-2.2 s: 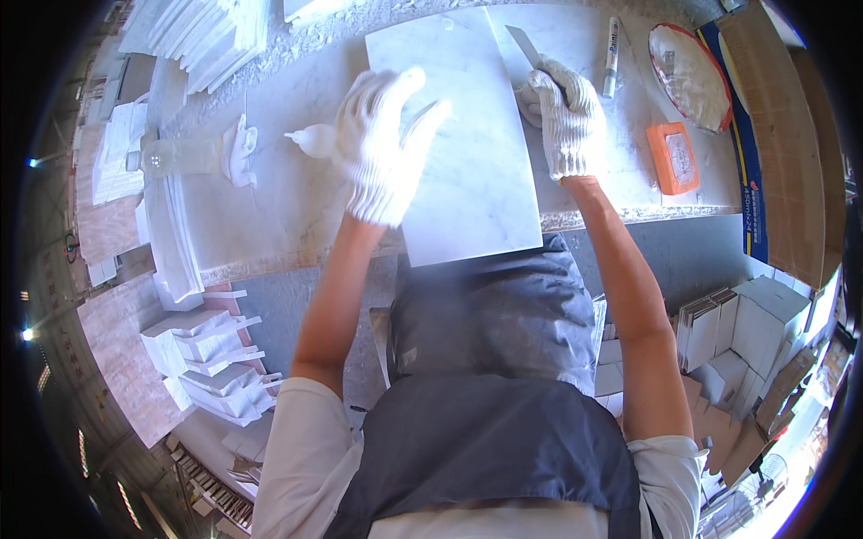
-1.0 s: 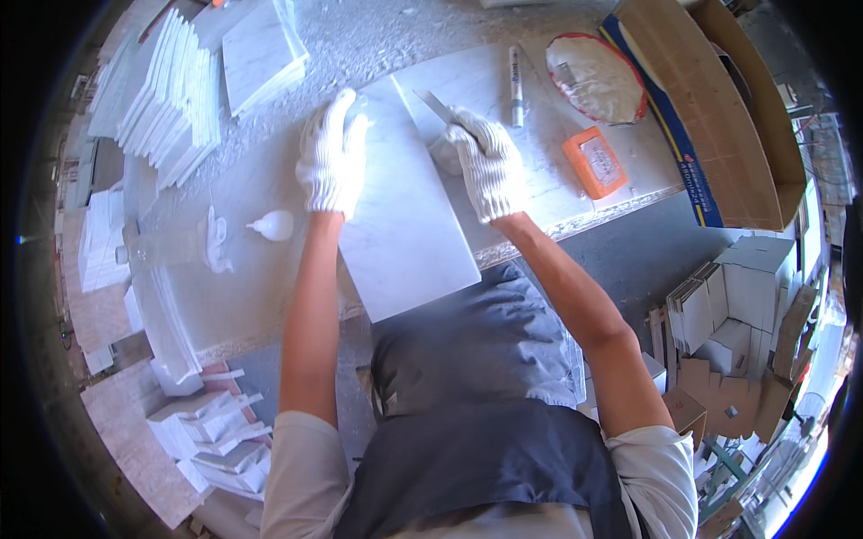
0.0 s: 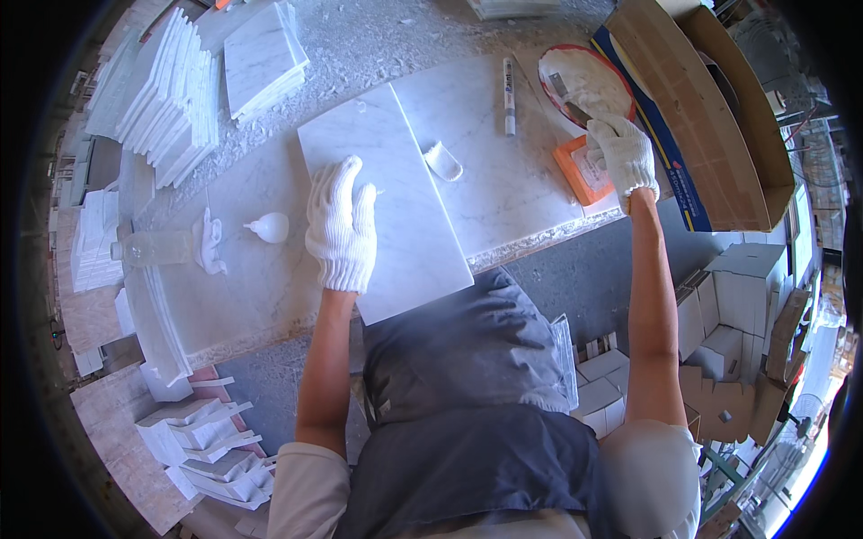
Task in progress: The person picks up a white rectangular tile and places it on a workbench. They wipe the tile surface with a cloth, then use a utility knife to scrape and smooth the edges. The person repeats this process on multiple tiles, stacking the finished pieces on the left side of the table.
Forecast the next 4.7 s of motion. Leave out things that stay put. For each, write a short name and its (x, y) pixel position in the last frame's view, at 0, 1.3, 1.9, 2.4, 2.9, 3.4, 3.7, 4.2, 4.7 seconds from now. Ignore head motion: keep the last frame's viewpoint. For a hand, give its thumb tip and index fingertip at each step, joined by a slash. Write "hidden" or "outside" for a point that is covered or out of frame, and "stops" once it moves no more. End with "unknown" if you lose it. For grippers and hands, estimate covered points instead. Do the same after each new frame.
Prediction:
flat metal scraper blade: (578, 115) (460, 236) (515, 226) (480, 249) (454, 245) (441, 237) (450, 247) (460, 239) (481, 170)
left hand: (371, 190)/(355, 163) (365, 185)/(353, 164) (357, 200)/(348, 180) (357, 207)/(351, 186) (361, 209)/(354, 189) (363, 210)/(353, 191) unknown
right hand: (593, 122)/(589, 122) (490, 249)/(480, 225) (512, 251)/(497, 241) (486, 262)/(475, 225) (483, 262)/(461, 230) (477, 260)/(454, 231) (477, 272)/(461, 239) (491, 265)/(472, 233) (487, 200)/(487, 169)

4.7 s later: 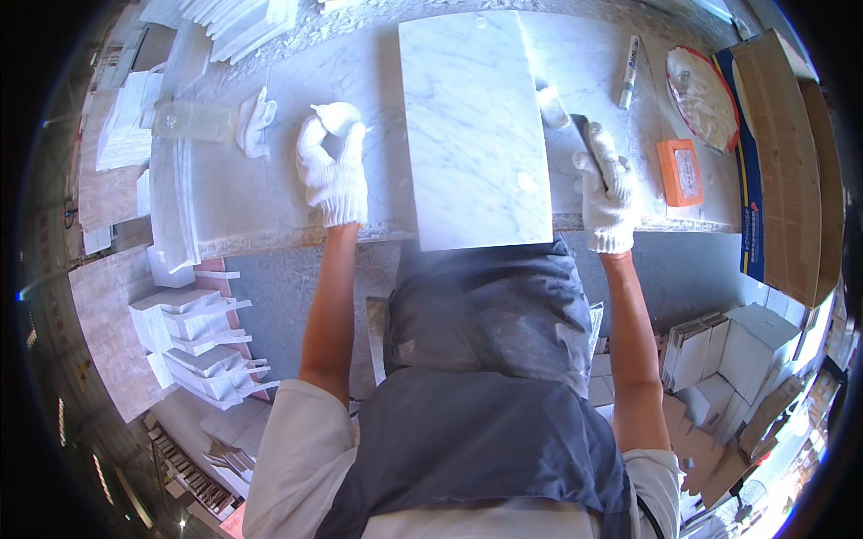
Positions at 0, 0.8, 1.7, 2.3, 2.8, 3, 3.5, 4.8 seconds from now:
flat metal scraper blade: (584, 131) (574, 128) (573, 129) (573, 129) (574, 128) (573, 130) (592, 129) (577, 101)
small white squeeze bottle: (337, 119) (464, 169) (478, 167) (478, 168) (477, 168) (424, 149) (334, 124) (343, 120)
left hand: (358, 131)/(323, 119) (443, 166)/(441, 144) (454, 163)/(470, 148) (457, 165)/(468, 149) (457, 163)/(464, 148) (442, 158)/(437, 138) (350, 128)/(329, 116) (479, 38)/(471, 19)
right hand: (580, 162)/(590, 132) (574, 159)/(584, 130) (571, 160)/(583, 130) (571, 159)/(582, 131) (568, 157)/(582, 130) (571, 160)/(584, 131) (592, 157)/(611, 123) (583, 127)/(588, 109)

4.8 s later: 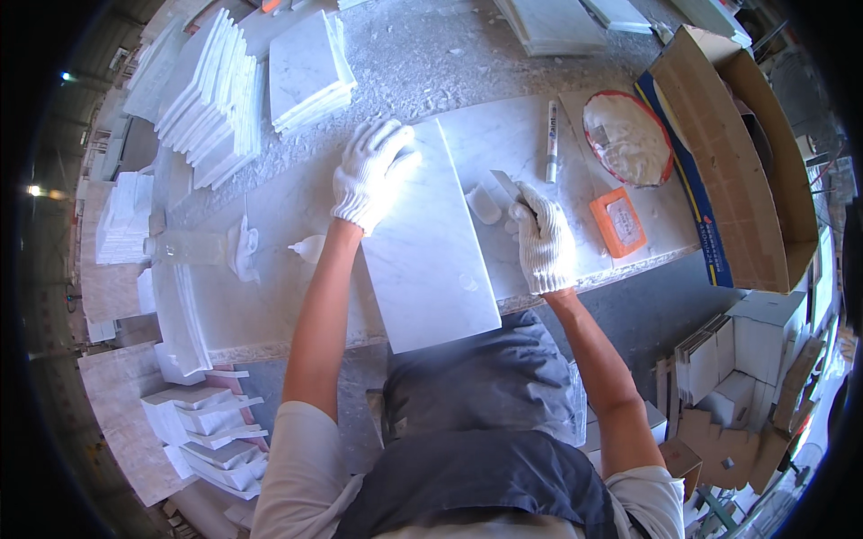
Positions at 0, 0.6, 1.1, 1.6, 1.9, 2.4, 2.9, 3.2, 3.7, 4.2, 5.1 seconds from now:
flat metal scraper blade: (508, 186) (487, 162) (466, 141) (424, 125) (413, 125) (413, 122) (425, 126) (410, 125) (410, 126) (406, 126) (407, 133)
left hand: (412, 151)/(403, 132) (417, 157)/(400, 122) (403, 152)/(394, 128) (370, 164)/(355, 146) (373, 163)/(357, 145) (380, 166)/(366, 147) (392, 166)/(375, 145) stops
right hand: (518, 209)/(521, 190) (515, 221)/(517, 197) (482, 174)/(479, 151) (432, 145)/(430, 128) (433, 143)/(433, 138) (433, 146)/(434, 136) (443, 145)/(439, 128) (422, 139)/(419, 119) (439, 145)/(416, 117) (425, 139)/(419, 119) (428, 151)/(416, 128)

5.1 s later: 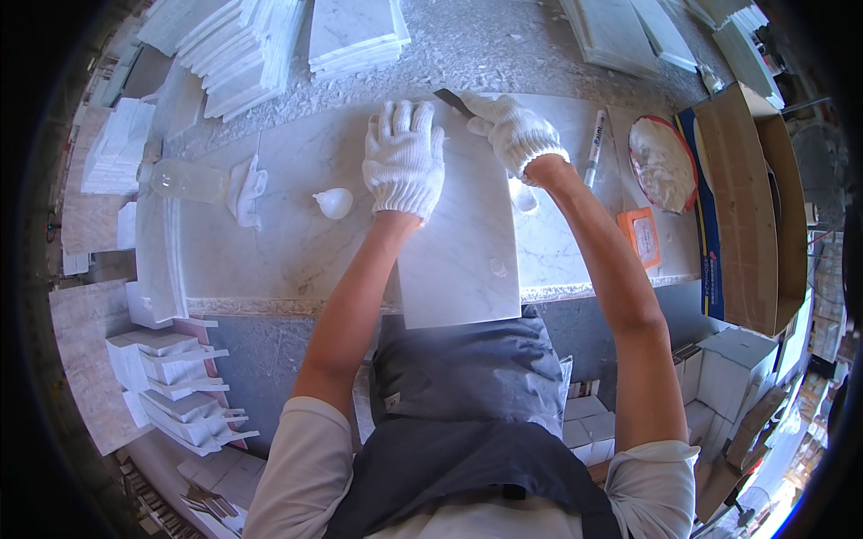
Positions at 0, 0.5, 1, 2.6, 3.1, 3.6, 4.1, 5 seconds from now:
flat metal scraper blade: (454, 104) (457, 101) (474, 101) hidden (471, 169) (518, 283) (539, 255) (542, 236)
left hand: (436, 131)/(422, 106) (440, 129)/(422, 103) (447, 138)/(437, 109) (458, 165)/(457, 159) (477, 204)/(483, 199) (502, 281)/(515, 263) (503, 338)/(513, 301) (474, 288)/(472, 248)
right hand: (473, 127)/(464, 101) (479, 113)/(473, 94) (491, 123)/(481, 103) (626, 161)/(642, 141) (533, 225)/(541, 201) (537, 287)/(520, 277) (552, 274)/(548, 248) (552, 259)/(545, 246)

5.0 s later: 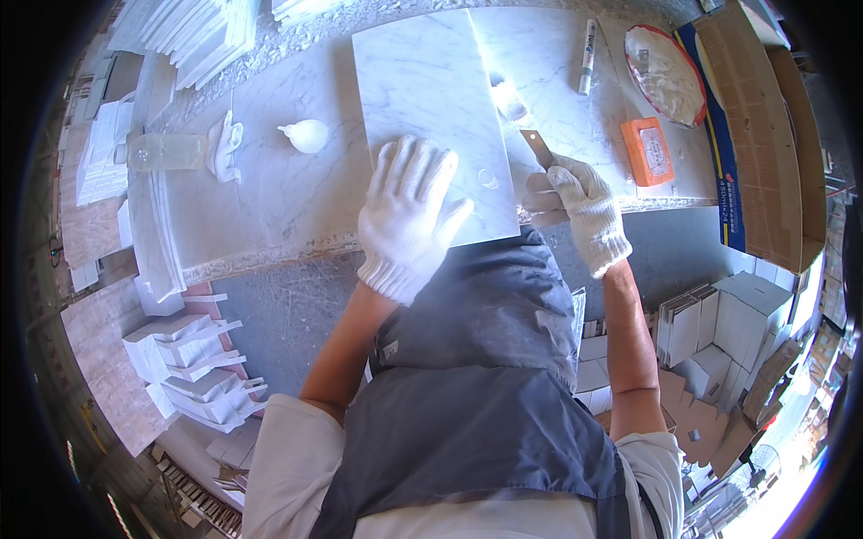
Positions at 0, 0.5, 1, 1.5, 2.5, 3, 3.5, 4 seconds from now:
flat metal scraper blade: (538, 150) (525, 172) (507, 176) (498, 159) (483, 160) (479, 162) (480, 167) (474, 162)
left hand: (466, 210)/(459, 165) (505, 284)/(513, 256) (470, 241)/(474, 217) (473, 241)/(473, 218) (480, 246)/(475, 220) (481, 244)/(470, 220) stops
right hand: (551, 173)/(543, 162) (533, 182)/(527, 155) (529, 187)/(518, 165) (520, 178)/(511, 150) (513, 181)/(496, 151) (504, 182)/(490, 153) (512, 189)/(494, 158) (505, 181)/(490, 152)

